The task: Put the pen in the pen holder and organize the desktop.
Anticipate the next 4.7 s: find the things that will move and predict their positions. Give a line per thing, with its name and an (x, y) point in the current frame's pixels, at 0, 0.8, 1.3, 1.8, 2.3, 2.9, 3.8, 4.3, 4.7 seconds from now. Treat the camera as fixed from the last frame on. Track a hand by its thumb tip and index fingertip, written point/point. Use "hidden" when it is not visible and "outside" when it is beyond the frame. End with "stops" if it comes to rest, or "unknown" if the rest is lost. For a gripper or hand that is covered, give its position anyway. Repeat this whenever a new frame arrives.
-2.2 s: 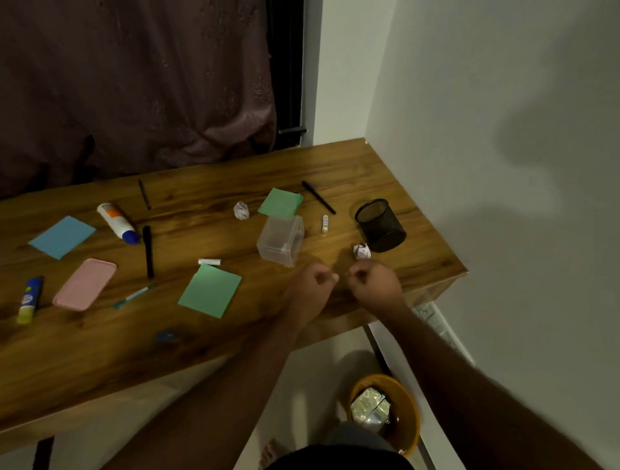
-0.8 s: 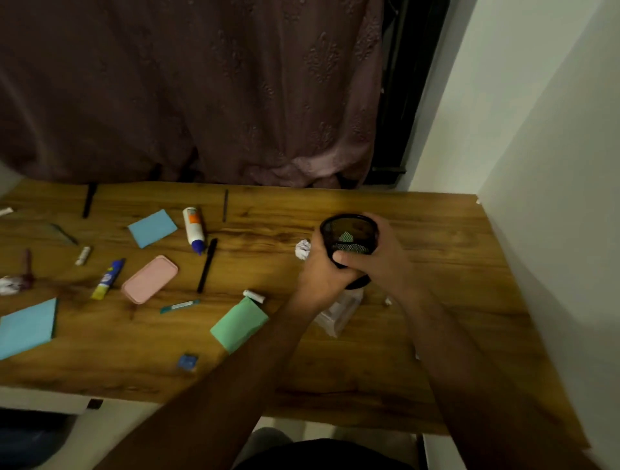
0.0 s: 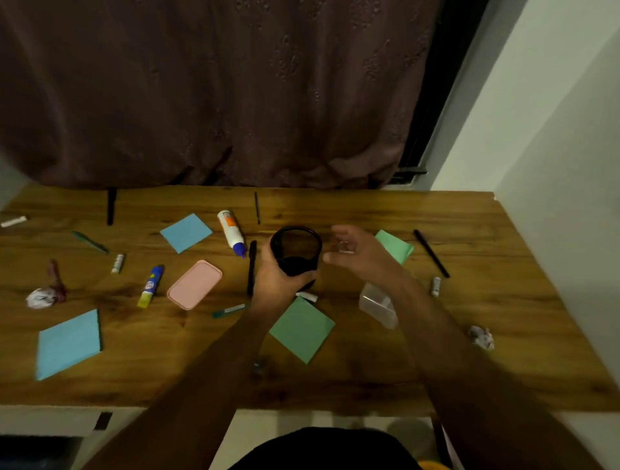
black mesh pen holder: (296, 255) (327, 241) (326, 248) (309, 248) (225, 256) (154, 296) (209, 269) (199, 258) (206, 237)
black capped pen: (431, 253) (425, 242) (412, 204) (305, 217) (230, 241) (165, 274) (214, 259) (206, 244) (222, 234)
black capped pen: (251, 267) (251, 267) (251, 267) (251, 267) (251, 268) (251, 268) (202, 244) (188, 241) (218, 225)
left hand: (318, 274)/(281, 235) (343, 260)/(303, 225) (343, 264)/(300, 233) (328, 263)/(292, 232) (252, 269)/(207, 241) (187, 310)/(136, 280) (239, 281)/(194, 252) (224, 274)/(183, 248) (229, 259)/(185, 229)
right hand: (321, 258)/(329, 229) (426, 244)/(431, 251) (411, 189)/(416, 184) (304, 224)/(304, 209) (238, 220)/(239, 216) (240, 261)/(258, 257) (202, 245)/(197, 240) (243, 188)/(248, 190) (253, 208)/(266, 217)

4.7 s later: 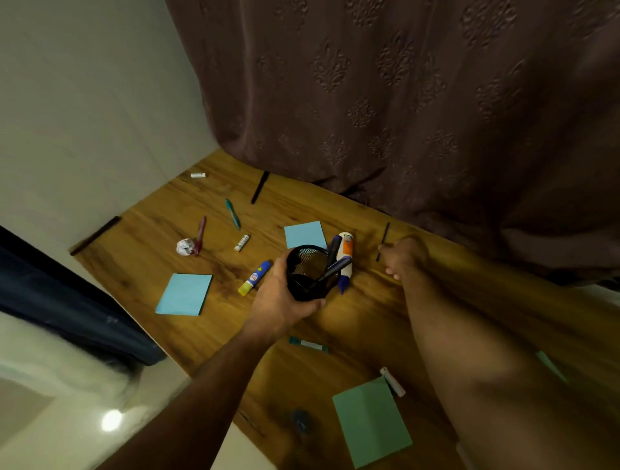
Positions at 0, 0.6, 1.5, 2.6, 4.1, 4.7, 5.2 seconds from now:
black mesh pen holder: (312, 272) (302, 281) (272, 282) (268, 311) (252, 322) (246, 332) (192, 325)
black capped pen: (331, 270) (318, 277) (287, 278) (286, 301) (265, 311) (259, 318) hidden
black capped pen: (331, 257) (307, 261) (268, 261) (261, 293) (241, 308) (234, 315) (174, 295)
thin grey pen: (383, 241) (383, 234) (281, 265) (282, 294) (262, 301) (254, 309) hidden
small blue sharpener: (301, 421) (301, 421) (301, 421) (301, 421) (301, 421) (297, 396) (179, 314)
left hand: (326, 303)/(299, 249) (320, 311)/(289, 260) (287, 315)/(261, 261) (289, 336)/(258, 284) (271, 347)/(235, 298) (266, 354)/(229, 309) (220, 347)/(185, 302)
right hand: (378, 242)/(388, 257) (377, 253)/(379, 248) (300, 250)/(292, 244) (348, 346)/(357, 343) (301, 301)/(303, 308) (286, 390)/(293, 382) (177, 317)/(178, 303)

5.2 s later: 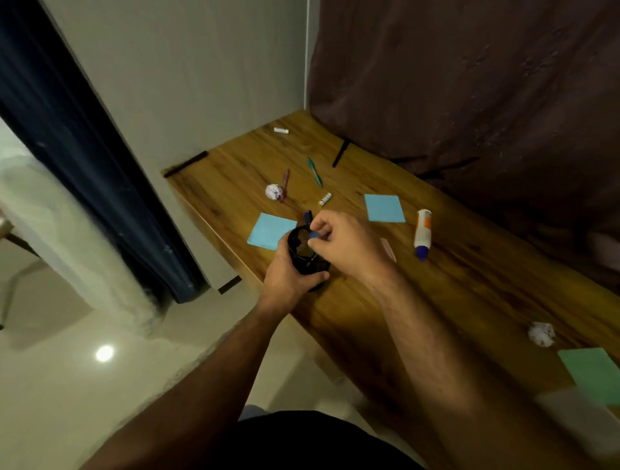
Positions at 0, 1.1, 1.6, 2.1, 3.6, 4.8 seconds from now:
black mesh pen holder: (306, 252) (231, 178) (240, 165) (240, 157) (142, 159) (241, 148)
black capped pen: hidden (243, 169) (251, 158) (251, 150) (157, 149) (256, 138)
black capped pen: (308, 219) (227, 159) (237, 149) (237, 141) (138, 144) (240, 130)
thin grey pen: hidden (240, 162) (248, 151) hidden (151, 144) (249, 131)
teal pen: (315, 172) (315, 172) (315, 172) (264, 117) (147, 172) (246, 157)
black pen: (185, 164) (185, 164) (185, 164) (185, 164) (189, 170) (255, 141)
left hand: (331, 275)/(299, 231) (245, 195)/(220, 163) (253, 181)/(228, 150) (253, 172)/(229, 142) (158, 172)/(128, 147) (254, 160)/(231, 135)
right hand: (311, 238)/(311, 226) (316, 174)/(317, 177) (311, 170)/(321, 177) (251, 120)/(251, 116) (186, 155)/(189, 160) (282, 84)/(284, 86)

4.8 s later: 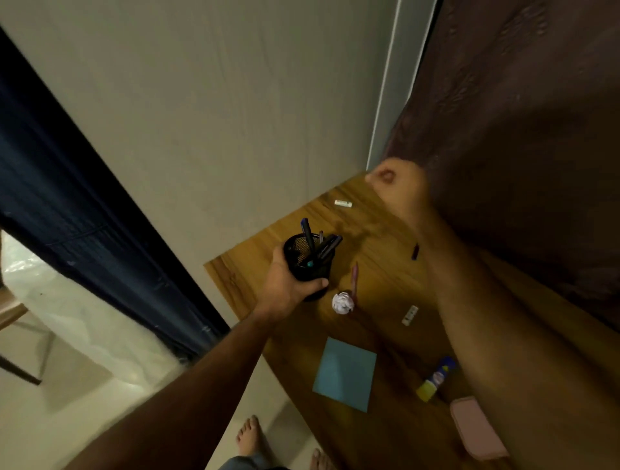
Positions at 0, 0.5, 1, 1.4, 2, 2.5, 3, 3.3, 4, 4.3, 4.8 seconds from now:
black mesh pen holder: (309, 262) (336, 242) (334, 247) (319, 250) (307, 260) (297, 261) (288, 270) (288, 272) (306, 273) (294, 265) (289, 252)
black capped pen: (328, 249) (352, 231) (353, 236) (340, 237) (327, 242) (316, 247) (307, 256) (307, 258) (327, 259) hidden hidden
black capped pen: (308, 237) (333, 218) (333, 224) (318, 223) (312, 230) (308, 236) (298, 245) (298, 247) (319, 248) hidden hidden
thin grey pen: (321, 239) (345, 221) (345, 226) (331, 226) hidden hidden hidden hidden hidden hidden hidden
teal pen: (311, 263) (336, 243) (334, 249) (321, 250) (310, 262) (303, 264) (295, 274) (295, 276) (313, 276) (303, 271) (345, 300)
black pen: (325, 246) (348, 227) (348, 234) (335, 234) hidden hidden hidden hidden hidden hidden hidden
dark blue pen: (416, 250) (416, 250) (390, 213) (393, 138) (319, 202) (295, 241) (285, 250) (285, 252) (306, 252) hidden hidden
pink pen: (354, 285) (354, 285) (354, 285) (354, 285) (354, 285) (354, 285) (354, 285) (372, 284) (305, 223) (300, 251) (302, 240)
left hand: (327, 283)/(295, 241) (352, 261)/(319, 223) (349, 269)/(318, 227) (336, 271)/(305, 231) (324, 280)/(296, 236) (314, 284)/(283, 238) (304, 292)/(275, 248) (305, 295)/(274, 248) (323, 296)/(294, 247) (310, 291)/(285, 244) (306, 279)/(293, 232)
right hand: (368, 180)/(370, 181) (416, 246)/(431, 253) (408, 226)/(405, 226) (385, 177)/(392, 170) (304, 235)/(304, 229) (350, 221)/(355, 225) (352, 267)/(347, 270) (368, 267)/(377, 275) (311, 212)/(314, 201) (303, 221)/(304, 215) (303, 256)/(308, 263)

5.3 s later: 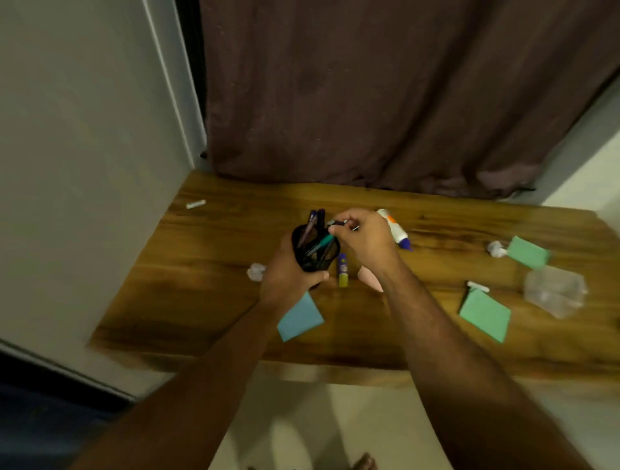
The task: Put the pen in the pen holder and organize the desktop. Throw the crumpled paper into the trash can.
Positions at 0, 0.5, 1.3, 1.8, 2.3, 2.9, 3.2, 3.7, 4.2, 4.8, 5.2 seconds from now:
black mesh pen holder: (316, 249) (454, 258) outside outside outside outside outside stops
teal pen: (323, 242) (479, 249) outside outside outside outside stops
pink pen: (307, 230) (463, 239) outside outside outside outside stops
crumpled paper ball: hidden outside outside outside outside outside outside outside outside (575, 280) (565, 275)
left hand: (330, 276)/(305, 232) (480, 283)/(450, 237) outside outside outside outside outside outside outside (552, 270)/(551, 265) (524, 270)/(524, 267)
right hand: (330, 226)/(332, 218) (498, 261)/(491, 248) outside outside outside outside outside outside outside/(619, 323) (559, 281)/(559, 271) (553, 275)/(551, 269)

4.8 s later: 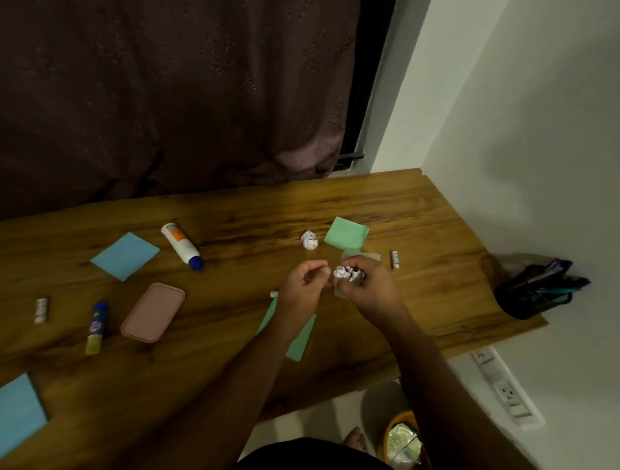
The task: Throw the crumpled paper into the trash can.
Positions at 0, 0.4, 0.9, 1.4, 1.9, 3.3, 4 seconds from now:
crumpled paper ball: (349, 274) (343, 270) (380, 239) (395, 278) (404, 271) hidden hidden
crumpled paper ball: (309, 239) (309, 239) (309, 239) (309, 239) (309, 239) hidden (212, 251)
left hand: (327, 269)/(328, 261) (300, 275)/(304, 269) (320, 253)/(324, 249) (328, 248)/(330, 244) (330, 252)/(331, 247) (223, 285)/(232, 289) (51, 282)/(106, 314)
right hand: (334, 280)/(338, 265) (330, 273)/(333, 263) (379, 236)/(378, 235) (394, 277)/(395, 278) (404, 269)/(404, 267) (300, 232)/(297, 236) (188, 230)/(197, 243)

